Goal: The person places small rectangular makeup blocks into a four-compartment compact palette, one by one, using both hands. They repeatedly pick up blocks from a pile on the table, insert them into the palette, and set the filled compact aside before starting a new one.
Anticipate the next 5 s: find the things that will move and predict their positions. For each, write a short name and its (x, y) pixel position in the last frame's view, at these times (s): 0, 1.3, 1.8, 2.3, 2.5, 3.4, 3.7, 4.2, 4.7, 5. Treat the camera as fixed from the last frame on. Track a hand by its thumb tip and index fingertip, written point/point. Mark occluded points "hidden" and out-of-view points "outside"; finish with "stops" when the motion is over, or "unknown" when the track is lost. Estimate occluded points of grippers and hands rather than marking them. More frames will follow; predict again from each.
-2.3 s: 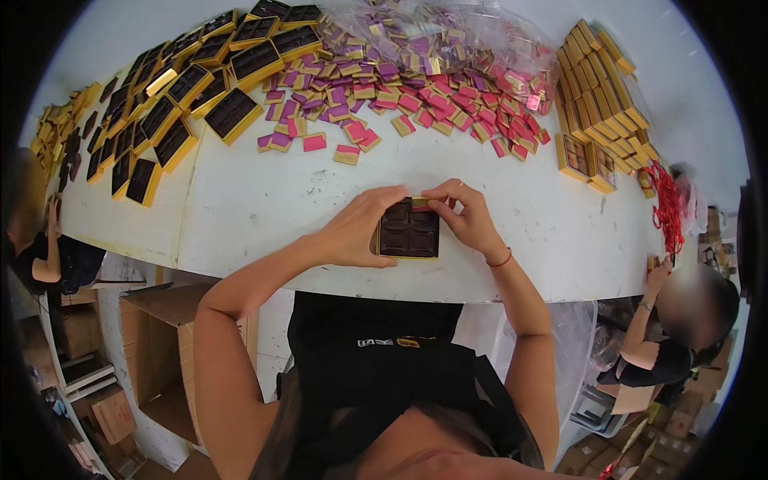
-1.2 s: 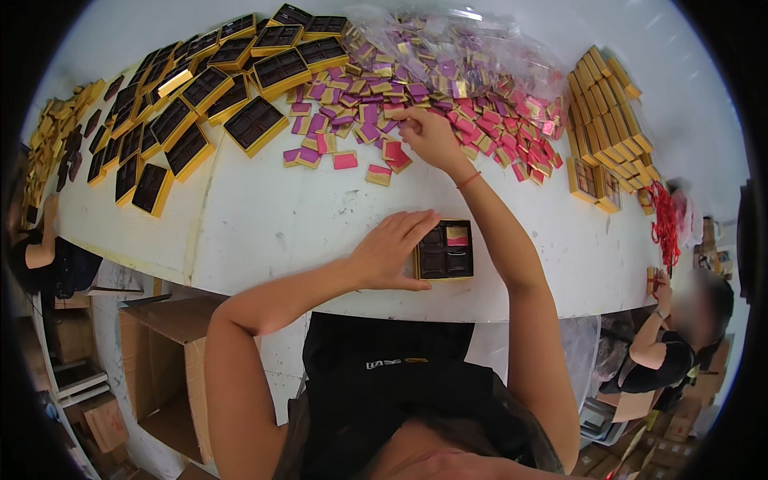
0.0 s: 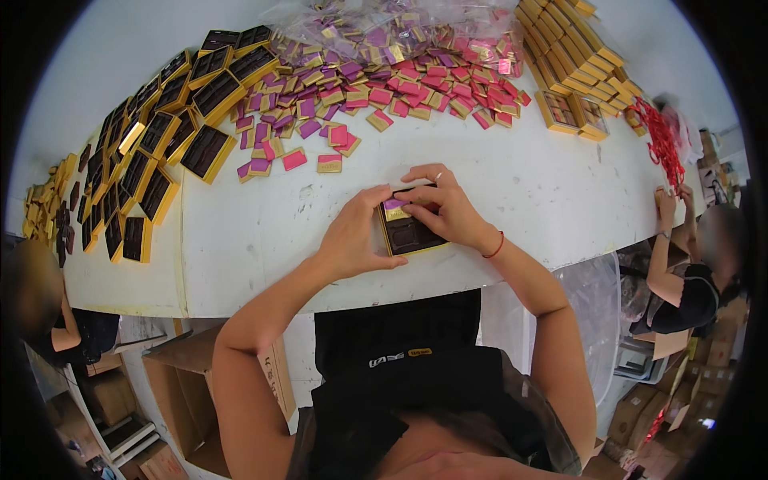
pink and gold block: (379, 120) (379, 120) (380, 116) (410, 218) (399, 232) (404, 241) stops
purple and gold block: hidden hidden hidden hidden hidden hidden (285, 121) (337, 147) (430, 234) (429, 241)
left hand: (400, 260)/(388, 194) (400, 264)/(393, 193) (397, 261)/(399, 212) (399, 265)/(401, 210) (397, 263)/(397, 211) (403, 266)/(407, 229) (406, 266)/(402, 208) (403, 261)/(405, 209) (398, 262)/(400, 213) (401, 268)/(423, 235)
right hand: (410, 208)/(400, 198) (413, 212)/(404, 197) (376, 128)/(378, 111) (419, 223)/(415, 207) (413, 235)/(411, 219) (316, 132)/(300, 124) (307, 131)/(294, 122) (345, 149)/(339, 139) (442, 240)/(440, 229) (445, 244)/(439, 229)

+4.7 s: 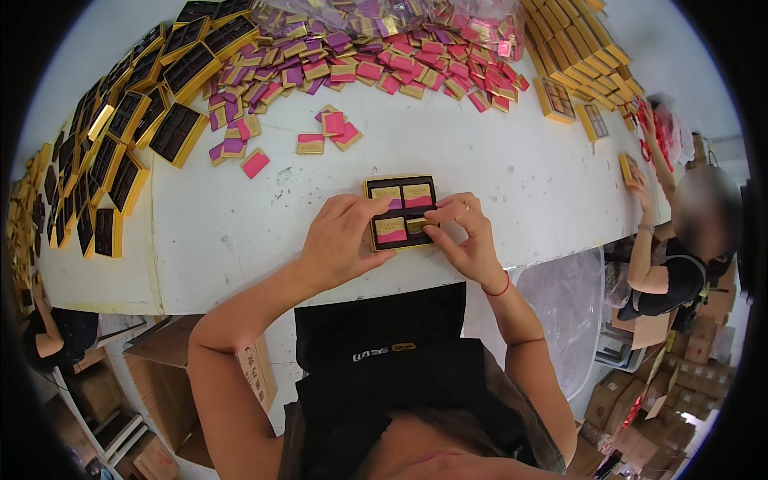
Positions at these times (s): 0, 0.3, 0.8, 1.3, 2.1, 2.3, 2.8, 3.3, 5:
gold four-compartment palette: (402, 214) (404, 213) (408, 214) (403, 213) (410, 212) (409, 218) (537, 122) (571, 96) (571, 96)
gold four-compartment palette: (178, 133) (178, 133) (178, 133) (178, 133) (178, 133) (178, 133) (178, 133) (178, 145) (387, 206)
pink and gold block: hidden hidden hidden hidden hidden hidden hidden (486, 92) (415, 180)
clear plastic lid: hidden hidden hidden outside (411, 207) (409, 217) (537, 122) (572, 96) (572, 96)
left hand: (382, 252)/(386, 201) (386, 258)/(411, 225) (398, 254)/(411, 227) (389, 255)/(407, 226) (386, 263)/(382, 171) (386, 264)/(382, 177) (216, 171)/(174, 139) (191, 171)/(163, 154) (330, 164)/(315, 148)
right hand: (430, 229)/(429, 218) (434, 234)/(429, 218) (434, 18)/outside (436, 28)/outside (396, 201)/(388, 175) (384, 215)/(381, 190) (513, 146)/(532, 107) (457, 106)/(466, 94) (402, 253)/(398, 192)

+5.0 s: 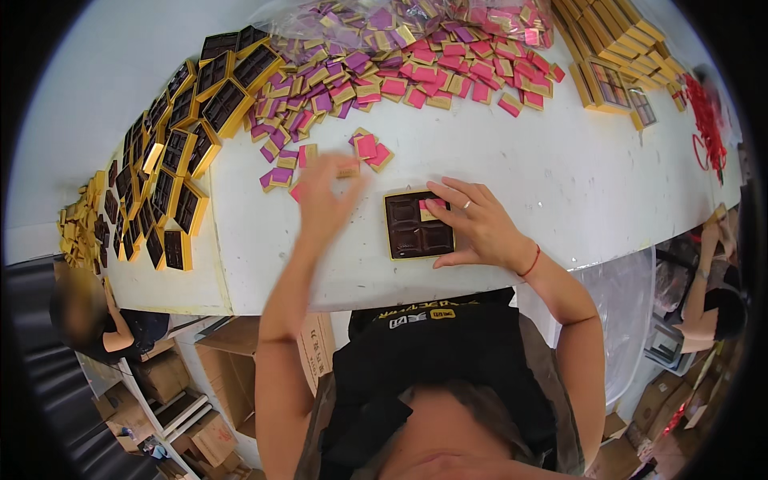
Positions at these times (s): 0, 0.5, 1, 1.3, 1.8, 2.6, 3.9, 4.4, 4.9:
purple and gold block: (287, 158) (331, 164) (404, 213) (408, 211) (402, 206) stops
pink and gold block: (365, 146) (365, 146) (365, 146) (365, 146) (355, 160) (405, 240) hidden (394, 236) (394, 236)
purple and gold block: hidden hidden hidden hidden (368, 138) (368, 138) (431, 228) (425, 238) (425, 238)
left hand: (368, 182)/(353, 168) (347, 148)/(353, 150) (393, 210)/(393, 200) (392, 219)/(394, 208) (342, 145)/(343, 145) (403, 261)/(407, 237) (425, 232)/(430, 221) (391, 27)/(375, 12) (370, 12)/outside
right hand: (439, 262)/(432, 206) (434, 259)/(425, 195) (434, 259)/(424, 193) (436, 258)/(427, 188) (434, 256)/(425, 191) (434, 257)/(425, 192) (435, 254)/(427, 185) (435, 259)/(431, 183) (430, 255)/(429, 174)

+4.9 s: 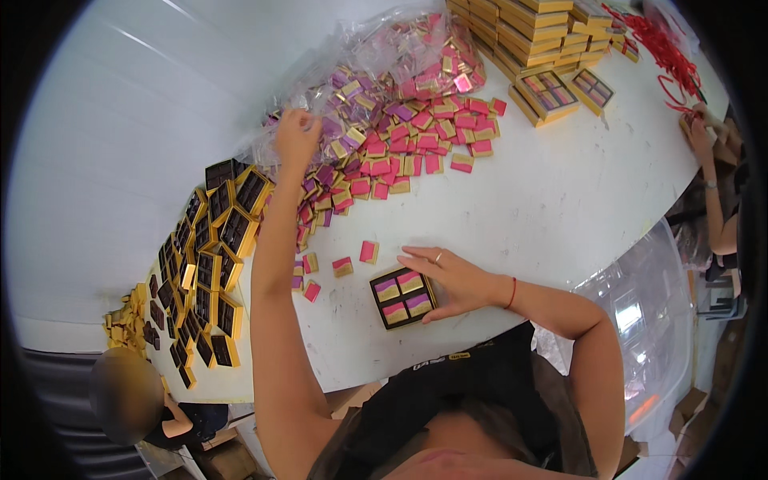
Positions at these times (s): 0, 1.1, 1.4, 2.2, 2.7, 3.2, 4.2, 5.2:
gold four-compartment palette: (402, 298) (408, 294) (407, 297) (574, 86) stops
gold four-compartment palette: (238, 232) (238, 232) (238, 232) (258, 239) (385, 299) (389, 304) (394, 298) (394, 298)
pink and gold block: hidden (460, 163) (460, 163) (460, 163) (416, 228) (381, 296) (395, 284) (395, 284)
pink and gold block: (368, 252) (368, 252) (368, 252) (368, 252) (368, 252) (368, 252) (405, 253) (429, 294)
clear plastic lid: (300, 110) (408, 294) (407, 297) (574, 84) stops
left hand: (324, 122)/(302, 107) (408, 329)/(372, 267) (407, 336)/(368, 269) (272, 254)/(257, 245) (414, 328)/(375, 284) (418, 324)/(380, 276) (418, 321)/(393, 281) (421, 320)/(394, 280)
right hand: (427, 320)/(403, 255) (425, 326)/(385, 301) (427, 330)/(387, 311) (523, 116)/(528, 96) (426, 224)/(417, 219) (396, 285)/(384, 287) (406, 251)/(393, 244) (352, 216)/(336, 206)

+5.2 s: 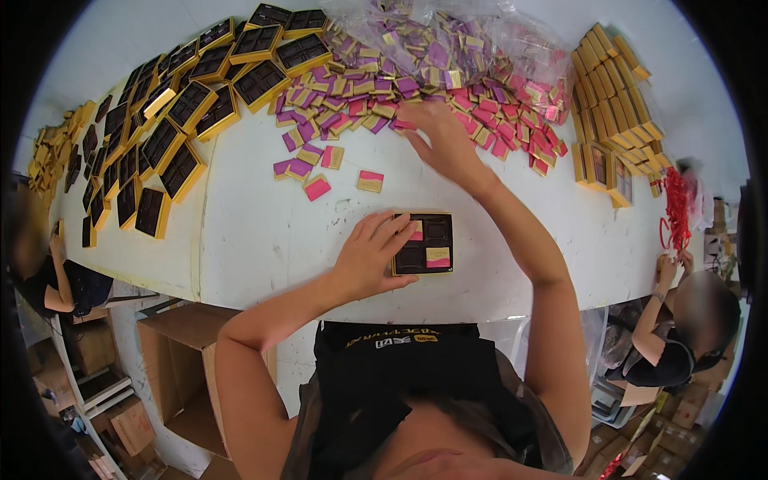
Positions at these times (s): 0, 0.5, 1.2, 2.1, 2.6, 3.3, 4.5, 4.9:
gold four-compartment palette: (422, 244) (417, 244) (423, 244) (428, 241) (426, 242) (422, 241) (437, 252) (434, 255)
purple and gold block: hidden (405, 111) (438, 226) stops
purple and gold block: hidden hidden hidden (418, 97) (427, 142) (410, 255) (423, 263) (423, 263)
left hand: (410, 278)/(413, 225) (409, 278)/(412, 224) (407, 278)/(410, 220) (409, 274)/(412, 223) (405, 275)/(404, 212) (408, 276)/(403, 211) (422, 281)/(432, 215) (409, 295)/(422, 219)
right hand: (407, 141)/(400, 121) (415, 111)/(404, 96) (443, 230)/(432, 213) (421, 107)/(414, 92) (431, 143)/(425, 129) (423, 263)/(419, 248) (493, 58)/(520, 29) (516, 95)/(543, 69)

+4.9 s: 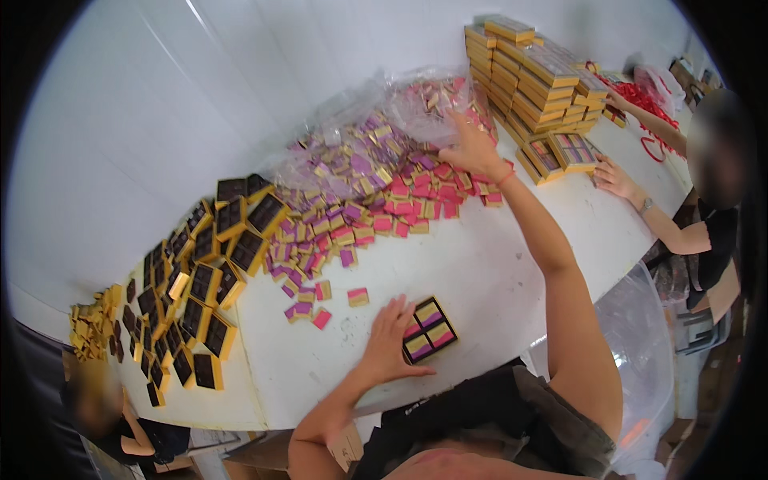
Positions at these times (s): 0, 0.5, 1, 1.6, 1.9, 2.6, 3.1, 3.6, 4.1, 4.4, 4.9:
gold four-compartment palette: (426, 331) (426, 320) (423, 323) (559, 166) (551, 156) stops
gold four-compartment palette: (266, 214) (266, 214) (266, 214) (266, 214) (266, 214) (266, 214) (266, 214) (266, 214) (264, 211) (310, 237) (408, 301)
clear plastic lid: (439, 127) (440, 287) (421, 323) (558, 165) (551, 155) stops
left hand: (433, 368)/(412, 305) (431, 352)/(400, 299) (435, 357)/(401, 297) (407, 335)/(398, 310) (406, 335)/(399, 312) (408, 335)/(404, 313) (384, 234)/(379, 211) (357, 124)/(346, 100) (269, 225)/(259, 224) (317, 267)/(306, 261) (287, 252)/(278, 242)
right hand: (440, 152)/(447, 112) (446, 282)/(442, 252) (437, 312)/(419, 291) (548, 194)/(570, 162) (544, 175)/(559, 147) (590, 166)/(602, 156) (497, 178)/(502, 148) (455, 203)/(449, 179) (462, 186)/(462, 165) (478, 170)/(485, 153) (465, 174)/(491, 148)

